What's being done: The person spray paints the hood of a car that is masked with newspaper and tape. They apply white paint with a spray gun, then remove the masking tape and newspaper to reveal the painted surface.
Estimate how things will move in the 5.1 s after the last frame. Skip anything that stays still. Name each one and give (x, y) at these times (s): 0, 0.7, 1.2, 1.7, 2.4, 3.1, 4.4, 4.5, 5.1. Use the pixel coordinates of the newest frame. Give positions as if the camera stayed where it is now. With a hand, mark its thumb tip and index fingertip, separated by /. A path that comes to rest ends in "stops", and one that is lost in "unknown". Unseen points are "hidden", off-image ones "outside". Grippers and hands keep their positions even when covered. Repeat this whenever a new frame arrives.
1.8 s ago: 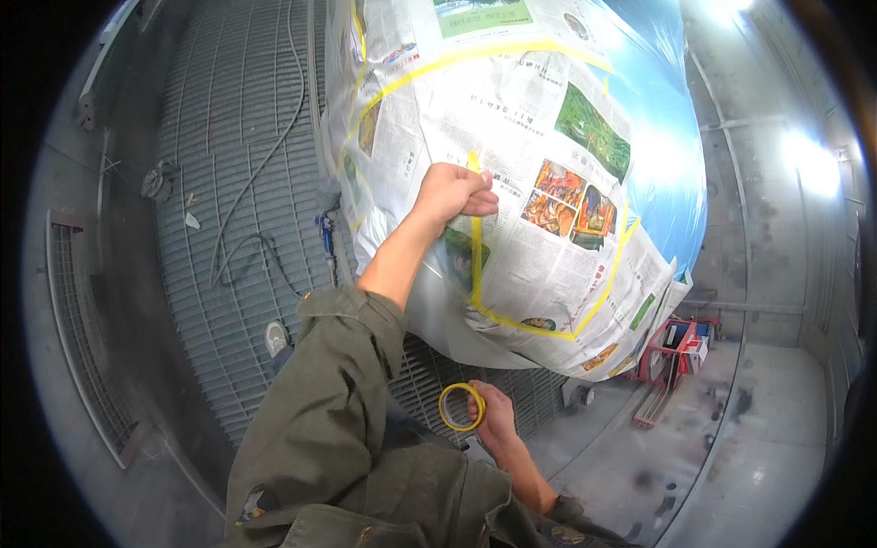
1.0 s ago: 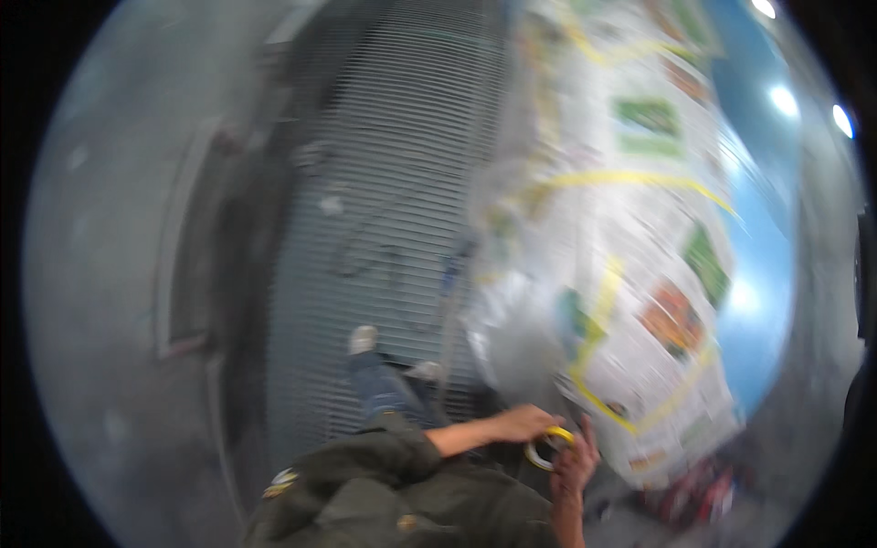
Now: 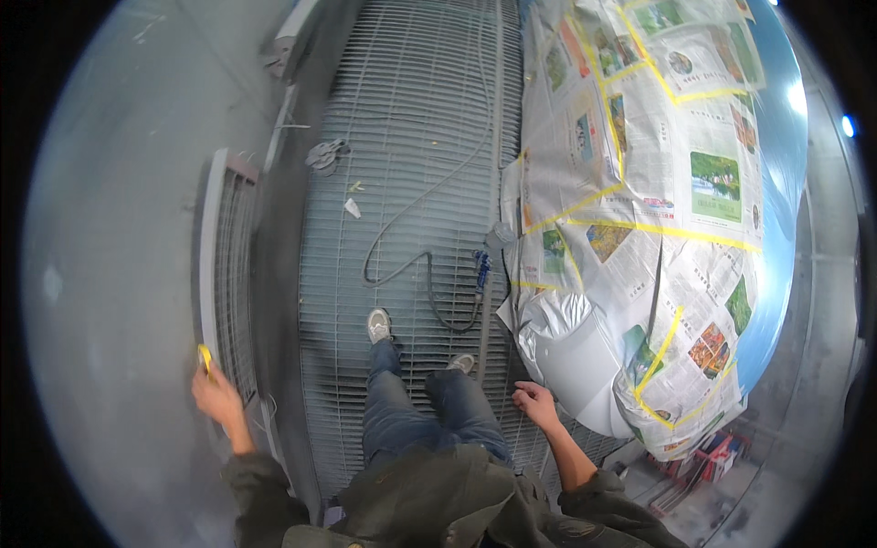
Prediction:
yellow masking tape roll: (206, 360) (195, 365) (188, 369) hidden hidden hidden hidden hidden hidden
blue spray gun with grey cup: (484, 260) (493, 263) (497, 243) (642, 10) hidden hidden hidden hidden outside
grey air hose: (426, 255) (426, 255) (391, 239) (396, 133) outside outside outside outside outside
left hand: (208, 365)/(198, 365) (311, 421)/(306, 419) (335, 374)/(332, 371) (536, 220)/(537, 175) outside outside outside outside outside
right hand: (517, 391)/(515, 383) (482, 277)/(488, 278) (473, 255)/(481, 250) (611, 2)/(613, 17) unknown

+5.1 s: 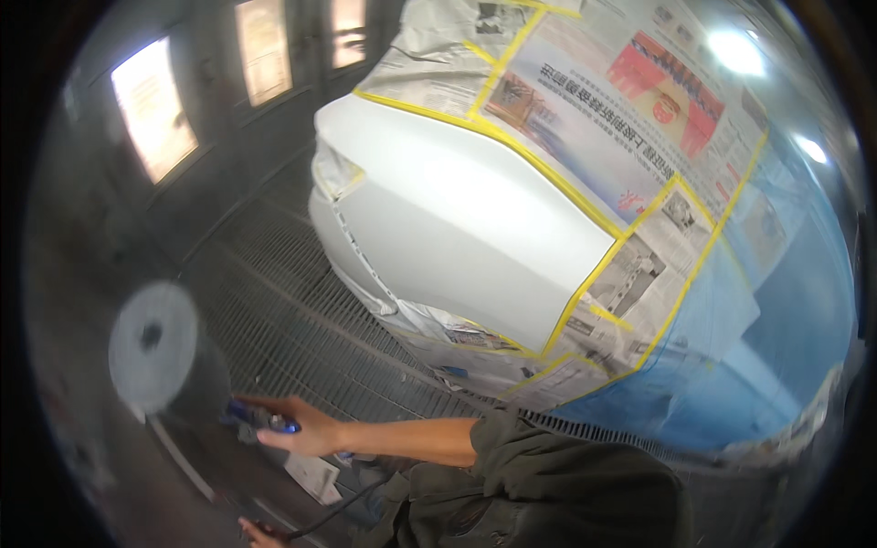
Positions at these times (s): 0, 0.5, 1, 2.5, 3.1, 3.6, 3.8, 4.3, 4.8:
blue spray gun with grey cup: (219, 397) (216, 308) (208, 208) (144, 208) (110, 267) (118, 241) (129, 250) (135, 272) (120, 274)
grey air hose: (329, 515) (199, 348) (169, 243) (165, 290) (189, 232) (164, 211) (155, 228) (133, 276) (122, 284)
right hand: (260, 438)/(233, 392) (243, 336)/(233, 300) (213, 233)/(217, 207) (151, 195)/(147, 199) (118, 259)/(120, 261) (119, 247)/(118, 261) (99, 267)/(99, 275) (72, 258)/(72, 261) (70, 263)/(73, 264)

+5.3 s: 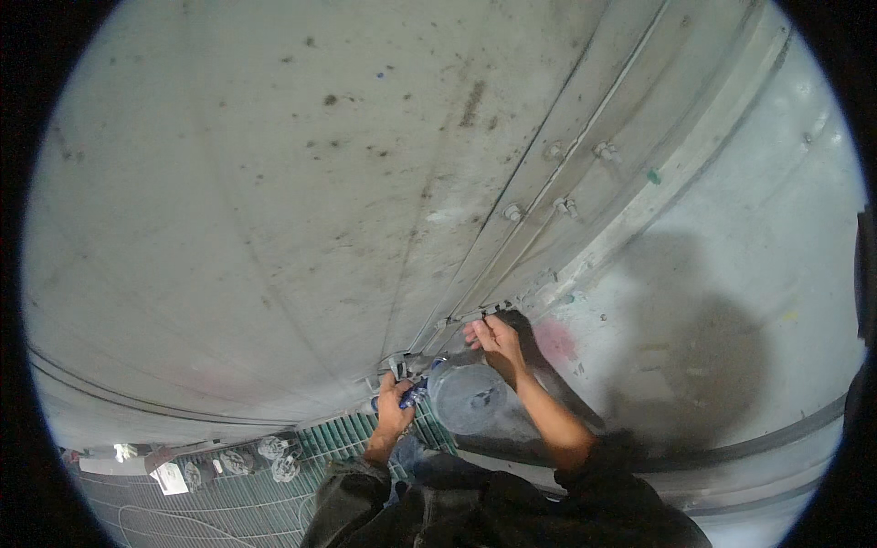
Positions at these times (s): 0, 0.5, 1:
blue spray gun with grey cup: (436, 393) (430, 367) (434, 383)
grey air hose: (192, 522) outside (187, 538)
right hand: (474, 320)/(467, 327) (478, 299)/(472, 314) (497, 306)/(483, 321)

